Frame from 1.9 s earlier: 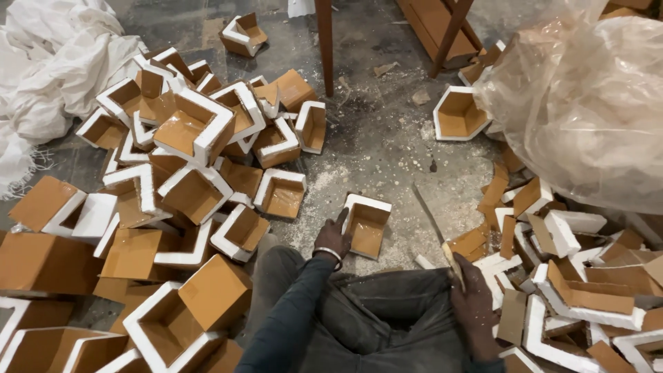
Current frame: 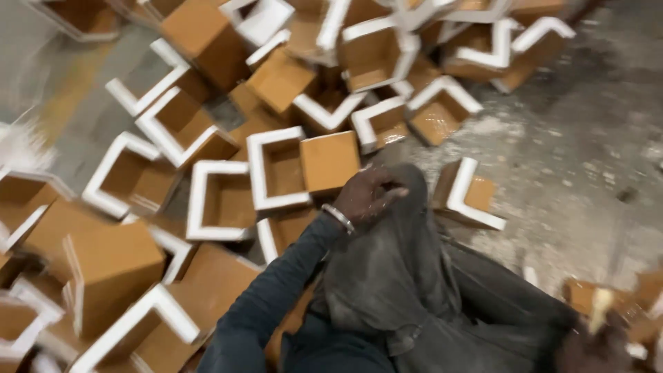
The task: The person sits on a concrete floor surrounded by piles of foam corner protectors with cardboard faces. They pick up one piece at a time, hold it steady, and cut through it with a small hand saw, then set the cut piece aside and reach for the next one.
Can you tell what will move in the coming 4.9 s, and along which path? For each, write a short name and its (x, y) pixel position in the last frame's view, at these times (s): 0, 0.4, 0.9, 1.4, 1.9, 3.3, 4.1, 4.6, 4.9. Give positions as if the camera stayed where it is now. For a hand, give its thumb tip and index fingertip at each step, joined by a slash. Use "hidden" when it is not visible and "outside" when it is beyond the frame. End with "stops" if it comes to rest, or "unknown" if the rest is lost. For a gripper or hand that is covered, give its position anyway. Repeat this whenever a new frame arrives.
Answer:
small hand saw with pale handle: (602, 300) (598, 283) (556, 235) (514, 198) (517, 191) (502, 196) (492, 187) (482, 190) (485, 204)
foam and cardboard corner protector: (468, 196) (475, 196) (502, 175) (510, 161) (512, 161) (516, 156) (517, 152) (514, 153) (489, 180)
left hand: (404, 195)/(401, 183) (464, 211)/(470, 194) (490, 180)/(499, 169) (492, 175)/(499, 167) (492, 173)/(499, 167) (498, 174)/(501, 167) (500, 167)/(503, 165) (498, 171)/(503, 165) (484, 183)/(485, 167)
right hand: (566, 355)/(581, 348) (577, 315)/(604, 310) (527, 257)/(531, 249) (501, 220)/(516, 209) (505, 210)/(510, 210) (488, 219)/(504, 209) (491, 197)/(497, 192) (482, 198)/(482, 198) (488, 210)/(491, 210)

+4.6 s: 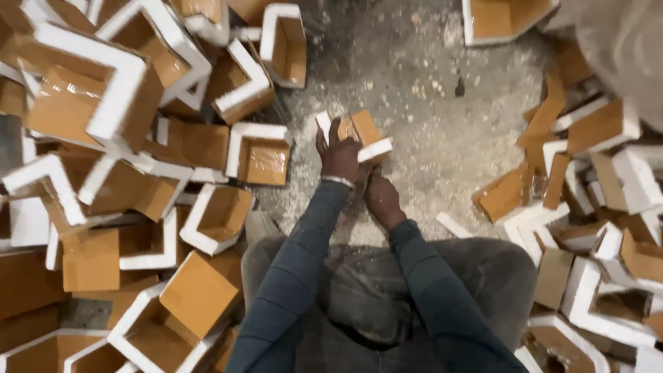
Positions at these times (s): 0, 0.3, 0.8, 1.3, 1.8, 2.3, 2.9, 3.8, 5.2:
small hand saw with pale handle: (368, 174) (373, 195) (374, 187) (380, 206) (382, 208) (381, 201) (374, 196) (382, 221) (371, 214)
foam and cardboard corner protector: (354, 139) (360, 170) (360, 170) (364, 176) (363, 173) (366, 167) (364, 168) (363, 170) (356, 170)
left hand: (360, 157)/(360, 149) (360, 173)/(352, 156) (389, 168)/(363, 150) (386, 147)/(359, 150) (384, 139)/(359, 146) (381, 130)/(357, 139) (379, 129)/(356, 141) (381, 128)/(357, 144) (374, 125)/(347, 138)
right hand: (372, 183)/(374, 179) (377, 200)/(383, 193) (376, 202)/(381, 195) (387, 229)/(390, 206) (387, 229)/(388, 218) (384, 226)/(387, 211) (375, 210)/(377, 199) (387, 242)/(389, 227) (377, 236)/(379, 225)

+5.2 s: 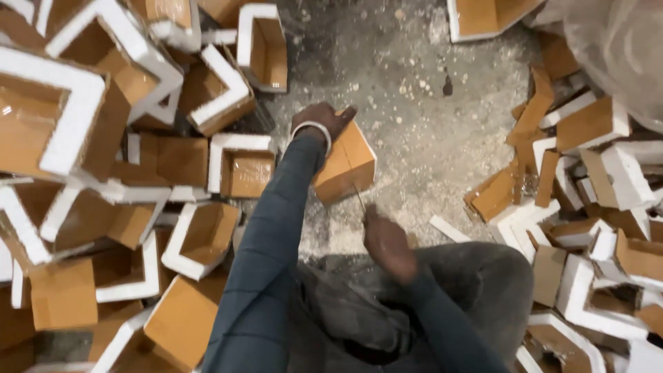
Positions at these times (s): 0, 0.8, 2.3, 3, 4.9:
small hand saw with pale handle: (362, 202) (364, 203) (389, 194) outside (522, 246)
foam and cardboard corner protector: (342, 159) (334, 161) (328, 203) (306, 204) (25, 122)
L-shaped foam and cardboard strip: hidden hidden (361, 207) outside hidden
left hand: (356, 111)/(331, 126) (346, 103)/(327, 121) (340, 170)/(334, 172) (296, 174)/(295, 178) (213, 174)/(166, 150)
right hand: (369, 224)/(370, 212) (367, 221)/(371, 208) (376, 236)/(387, 204) outside (506, 267)/(519, 252)

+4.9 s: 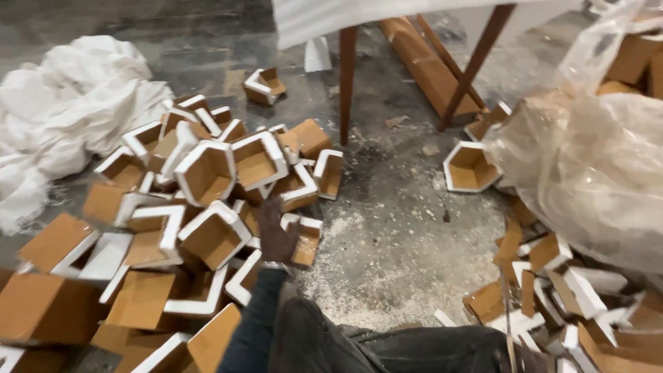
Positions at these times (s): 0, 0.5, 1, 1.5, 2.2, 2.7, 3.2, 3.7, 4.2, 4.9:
small hand saw with pale handle: (509, 332) (460, 232) (476, 155) (427, 239) (404, 281) (404, 271) (395, 291) (422, 264) (419, 257) (410, 256)
foam and cardboard corner protector: (470, 167) (470, 167) (459, 156) (427, 172) (387, 227) (366, 248) (361, 252) (361, 243) (377, 239) (355, 231)
left hand: (298, 219)/(280, 197) (356, 268)/(351, 254) (358, 277)/(354, 263) (360, 275)/(354, 264) (362, 268)/(348, 237) (360, 255)/(343, 239) (346, 242)/(343, 250) (360, 262)/(358, 239) (352, 259)/(360, 245) (363, 266)/(362, 235)
right hand: (499, 351)/(508, 338) (458, 268)/(462, 250) (473, 171)/(481, 158) (445, 262)/(438, 239) (428, 312)/(426, 291) (417, 304)/(417, 285) (412, 318)/(409, 296) (424, 299)/(429, 281) (423, 293)/(429, 275) (418, 292)/(425, 273)

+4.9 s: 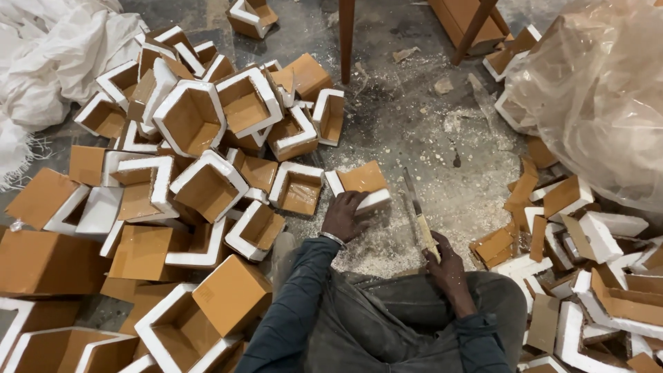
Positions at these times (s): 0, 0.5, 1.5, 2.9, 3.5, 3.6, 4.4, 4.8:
small hand saw with pale handle: (418, 213) (407, 220) (428, 207) (415, 211) (426, 205) (424, 203) (424, 212) (404, 208)
foam and cardboard corner protector: (359, 189) (355, 191) (365, 206) (378, 220) (355, 204) (353, 209) (364, 197) (366, 194)
left hand: (368, 224)/(367, 193) (365, 218)/(365, 197) (369, 221)/(370, 203) (358, 218)/(350, 193) (377, 227)/(371, 205) (374, 232)/(370, 211) (366, 213)/(367, 200) (372, 215)/(368, 198)
right hand: (425, 251)/(433, 231) (420, 254)/(425, 234) (430, 244)/(440, 226) (424, 253)/(428, 235) (426, 244)/(434, 227) (424, 243)/(432, 228) (423, 238)/(426, 237) (407, 236)/(413, 225)

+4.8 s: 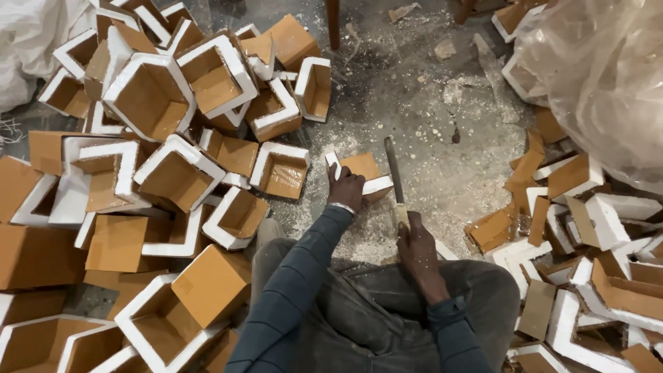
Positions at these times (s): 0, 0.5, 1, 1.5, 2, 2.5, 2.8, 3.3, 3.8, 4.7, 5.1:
small hand saw with pale handle: (399, 195) (382, 196) (383, 199) (381, 196) (386, 211) (384, 214) (378, 201) (377, 200) (374, 200) (366, 207) (369, 206)
foam and cardboard corner protector: (359, 177) (360, 176) (359, 176) (360, 175) (359, 176) (359, 172) (359, 173) (359, 175) (358, 173) (357, 201) (361, 193)
left hand: (366, 199)/(362, 182) (362, 191)/(362, 187) (360, 186)/(362, 186) (360, 184)/(363, 184) (360, 186)/(362, 189) (375, 193)/(359, 191) (366, 191)/(361, 191) (367, 190)/(362, 189) (361, 187)/(362, 188) (358, 209)/(348, 194) (383, 176)/(358, 174)
right hand: (401, 225)/(408, 213) (389, 225)/(393, 213) (388, 229)/(394, 214) (387, 222)/(392, 212) (395, 242)/(400, 224) (390, 242)/(396, 223) (382, 217)/(386, 207) (377, 212)/(383, 204) (375, 212)/(378, 205) (371, 225)/(376, 217) (373, 223)/(379, 212)

